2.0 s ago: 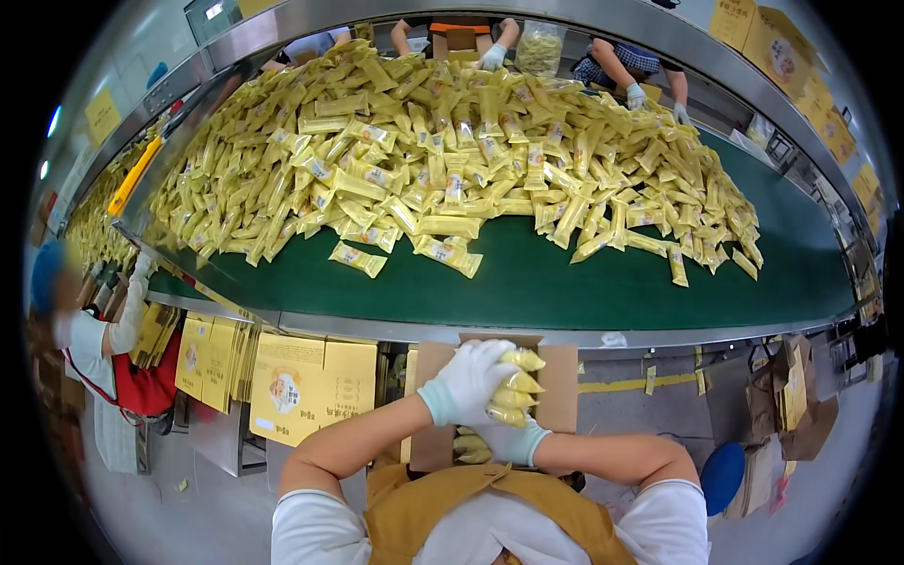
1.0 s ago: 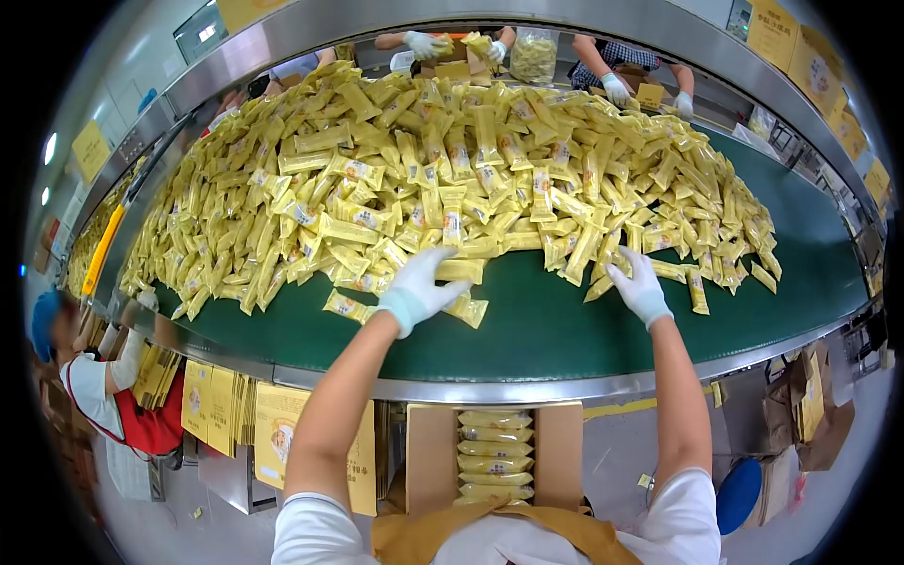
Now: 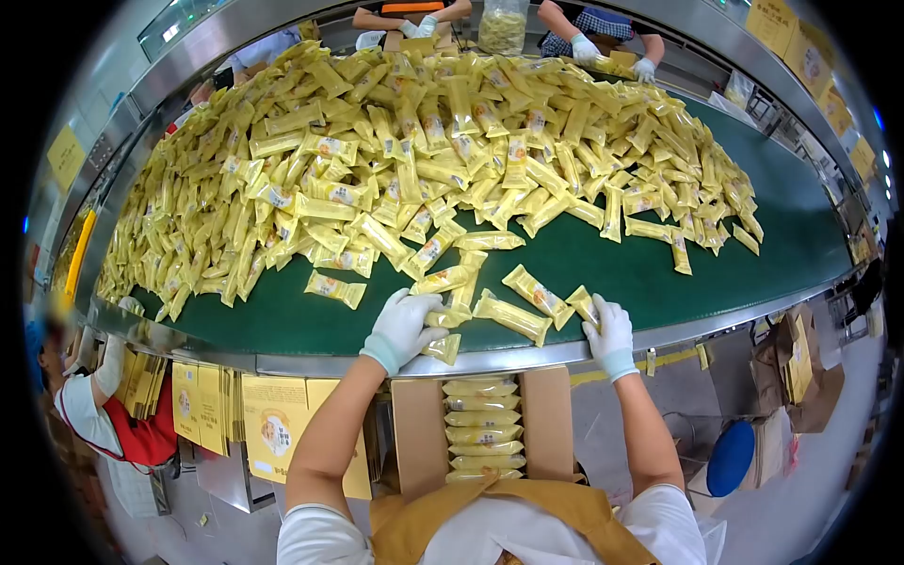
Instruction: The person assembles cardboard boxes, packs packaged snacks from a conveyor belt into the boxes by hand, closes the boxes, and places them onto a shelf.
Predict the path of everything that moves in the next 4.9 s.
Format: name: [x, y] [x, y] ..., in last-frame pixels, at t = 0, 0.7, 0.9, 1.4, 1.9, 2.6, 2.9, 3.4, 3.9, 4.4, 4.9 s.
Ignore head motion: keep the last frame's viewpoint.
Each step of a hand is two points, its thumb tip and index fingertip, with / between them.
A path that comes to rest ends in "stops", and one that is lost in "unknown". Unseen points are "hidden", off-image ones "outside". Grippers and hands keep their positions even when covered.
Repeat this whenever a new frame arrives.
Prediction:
yellow cardboard box: [483, 429] [483, 429] [483, 429] [483, 429] [483, 429] [483, 429] [463, 432] [473, 441] [470, 357] outside hidden
bunch of yellow snack packets: [439, 329] [431, 345] [428, 339] [393, 331] [389, 314] [461, 435] [457, 430] hidden hidden hidden hidden
bunch of yellow snack packets: [579, 307] [531, 276] [526, 285] [537, 307] [476, 425] [469, 486] [476, 483] hidden hidden hidden hidden
left hand: [442, 334]/[440, 308] [430, 360]/[435, 330] [423, 354]/[424, 330] [405, 351]/[397, 305] [397, 343]/[360, 287] [474, 470]/[483, 427] [484, 497]/[477, 427] [357, 445]/[345, 417] [457, 454]/[404, 382] outside outside
right hand: [585, 328]/[598, 297] [538, 294]/[547, 272] [539, 298]/[543, 285] [537, 336]/[551, 277] [496, 460]/[471, 386] [486, 498]/[482, 479] [476, 391]/[496, 369] [526, 408]/[527, 391] [544, 326]/[558, 333] unknown

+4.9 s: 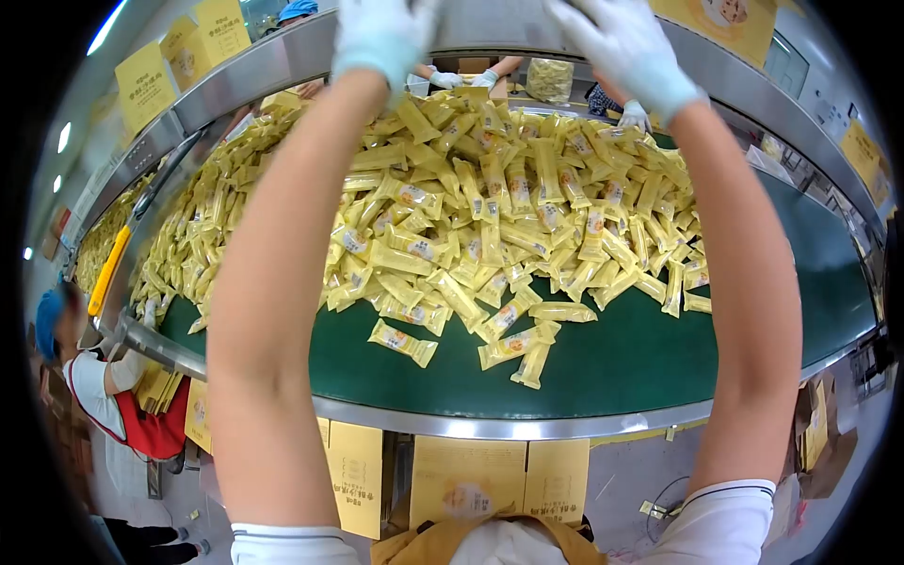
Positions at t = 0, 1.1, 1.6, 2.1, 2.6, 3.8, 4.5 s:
yellow cardboard box: [499, 483] [545, 517] [552, 524] [474, 520] [478, 519] [487, 486] [469, 487]
left hand: outside outside outside outside/[418, 564] [463, 548]/[463, 521] [445, 475]/[453, 470] [405, 482]/[405, 469]
right hand: [554, 22]/outside [659, 489]/[663, 456] [630, 523]/[672, 502] outside/[539, 557] outside/[558, 515] [497, 529]/[541, 486] [523, 497]/[536, 472]

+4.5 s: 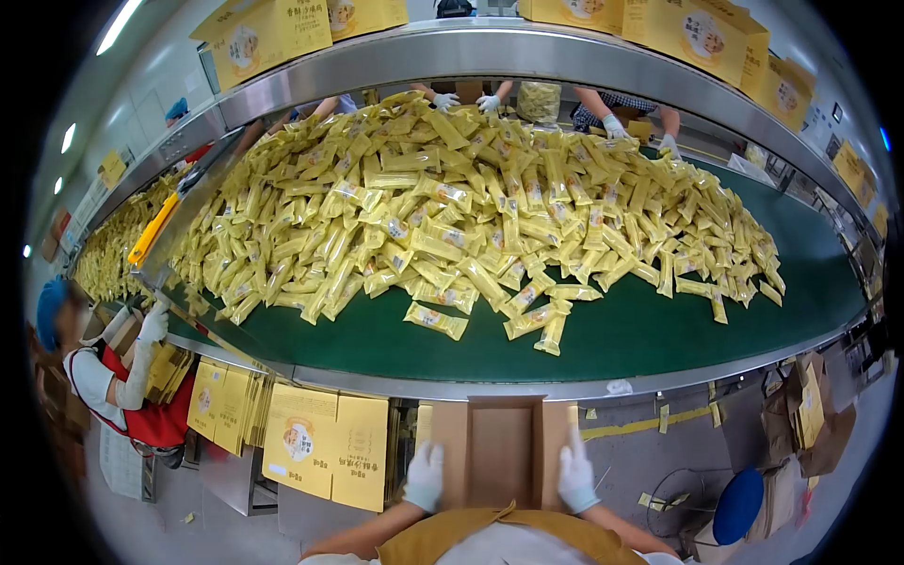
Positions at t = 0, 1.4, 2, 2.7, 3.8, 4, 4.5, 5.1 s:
yellow cardboard box: [501, 452] [463, 448] stops
bunch of yellow snack packets: hidden [445, 358] [446, 355] [397, 306] [408, 350] [380, 321] [392, 325] [351, 344]
bunch of yellow snack packets: hidden [572, 331] [580, 353] [512, 355] [549, 319] [545, 306] [543, 329] [537, 350]
left hand: [443, 446]/[440, 436] [450, 362]/[447, 334] [442, 368]/[446, 345] [402, 325]/[399, 299] [412, 375]/[401, 320] [394, 337]/[381, 314] [405, 343]/[375, 313] [358, 336]/[354, 320]
right hand: [555, 452]/[565, 428] [583, 335]/[590, 315] [608, 361]/[594, 344] [524, 362]/[521, 349] [532, 333]/[560, 317] [526, 281]/[546, 296] [531, 355]/[552, 316] [528, 386]/[560, 309]

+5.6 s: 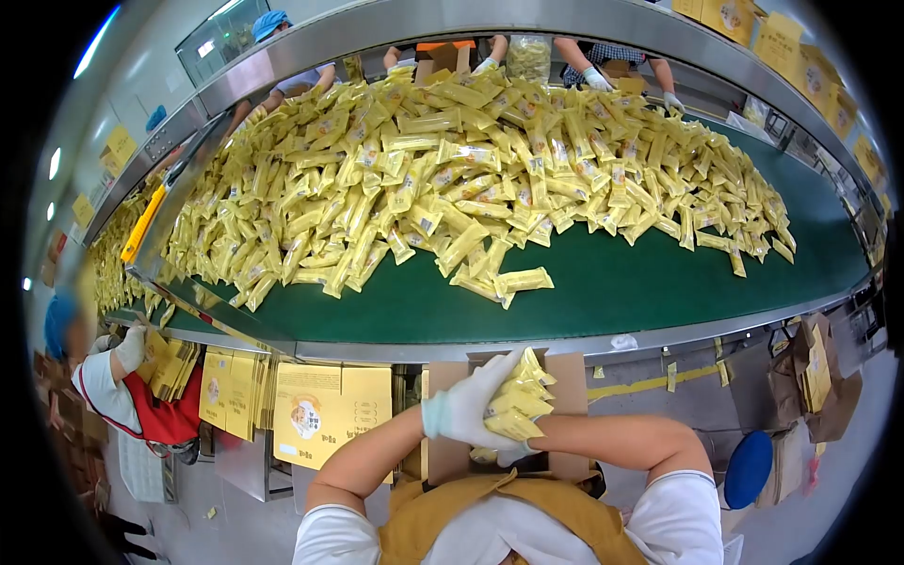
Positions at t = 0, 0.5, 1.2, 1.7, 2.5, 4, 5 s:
bunch of yellow snack packets: [518, 398] [507, 393] [478, 392] stops
bunch of yellow snack packets: hidden hidden hidden hidden [399, 298] [437, 311] [356, 255]
bunch of yellow snack packets: hidden hidden hidden hidden [588, 276] [557, 310] [497, 284]
left hand: [512, 444]/[520, 345] [511, 406]/[522, 361] [483, 233]/[471, 211] [479, 239]/[480, 204] [409, 320]/[404, 280] [443, 327]/[448, 293] [373, 238]/[360, 239]
right hand: [496, 456]/[473, 426] [495, 455]/[490, 439] [528, 231]/[530, 220] [495, 236]/[515, 209] [577, 274]/[595, 259] [557, 318]/[562, 286] [480, 298]/[496, 272]

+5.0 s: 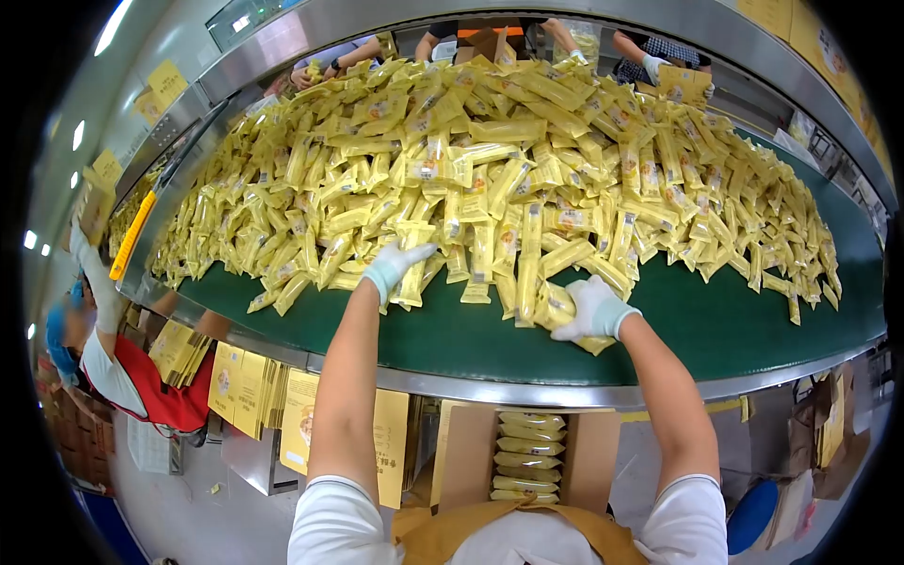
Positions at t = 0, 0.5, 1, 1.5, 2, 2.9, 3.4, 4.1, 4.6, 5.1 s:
bunch of yellow snack packets: [410, 266] [453, 318] [456, 328] [396, 345] [516, 454] [487, 434] stops
bunch of yellow snack packets: [569, 315] [591, 350] [581, 340] [576, 417] [489, 490] [492, 482] stops
bunch of yellow snack packets: hidden hidden hidden hidden hidden hidden hidden [461, 344] [452, 326] [454, 324]
bunch of yellow snack packets: hidden hidden hidden hidden hidden hidden hidden [597, 337] [555, 353] [545, 289]
left hand: [435, 252]/[415, 246] [461, 355]/[445, 303] [471, 361]/[452, 311] [388, 351]/[404, 312] [513, 491]/[525, 431] [486, 438]/[504, 414] [507, 267]/[494, 225] [459, 380]/[469, 347] [447, 341]/[445, 312] [452, 343]/[442, 314]
right hand: [557, 338]/[574, 306] [590, 387]/[601, 343] [576, 379]/[585, 331] [571, 477]/[575, 419] [487, 505]/[478, 465] [518, 463]/[520, 450] [514, 283]/[526, 236] [601, 345]/[610, 308] [572, 357]/[564, 338] [540, 311]/[563, 290]

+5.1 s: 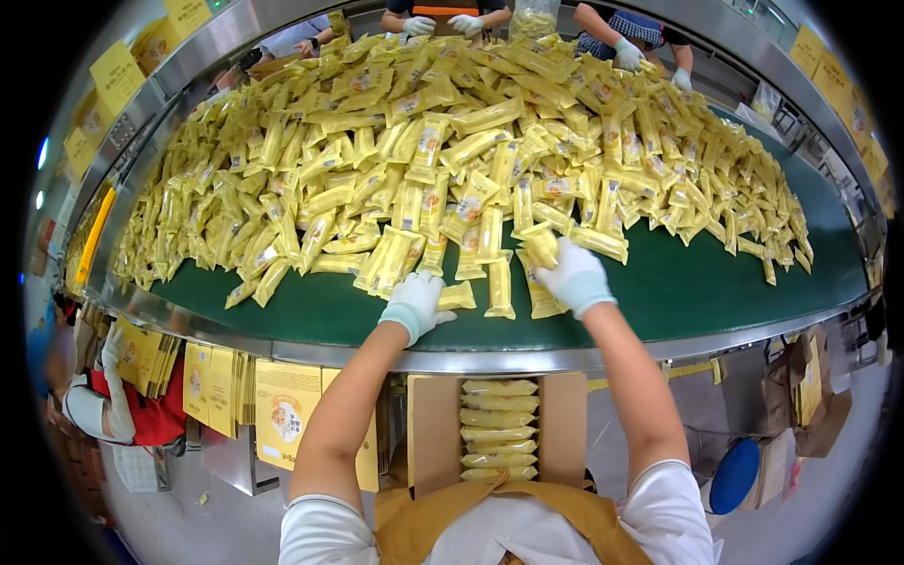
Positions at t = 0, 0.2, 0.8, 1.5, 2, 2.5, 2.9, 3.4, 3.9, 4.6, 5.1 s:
yellow cardboard box: [499, 431] [499, 431] [499, 431] [499, 431] [499, 431] [499, 431] [499, 431] [499, 431] [464, 462] [458, 300] outside
bunch of yellow snack packets: [446, 298] [446, 300] [447, 325] [406, 310] [487, 417] [478, 419] [478, 419] [478, 419] hidden hidden hidden
bunch of yellow snack packets: [541, 256] [523, 264] [564, 296] [495, 442] [474, 477] [491, 475] [491, 475] [491, 475] hidden hidden hidden
left hand: [450, 316]/[437, 288] [449, 318]/[438, 290] [446, 348]/[446, 301] [421, 345]/[388, 295] [485, 451]/[495, 407] [500, 494]/[496, 431] [497, 494]/[492, 431] [499, 492]/[488, 426] [423, 472]/[410, 431] [364, 332]/[386, 308] outside
right hand: [539, 276]/[559, 255] [539, 282]/[544, 258] [554, 326]/[582, 274] [505, 476]/[511, 425] [479, 491]/[473, 463] outside outside [503, 411]/[529, 352] [499, 406]/[502, 396] [568, 346]/[577, 361] unknown

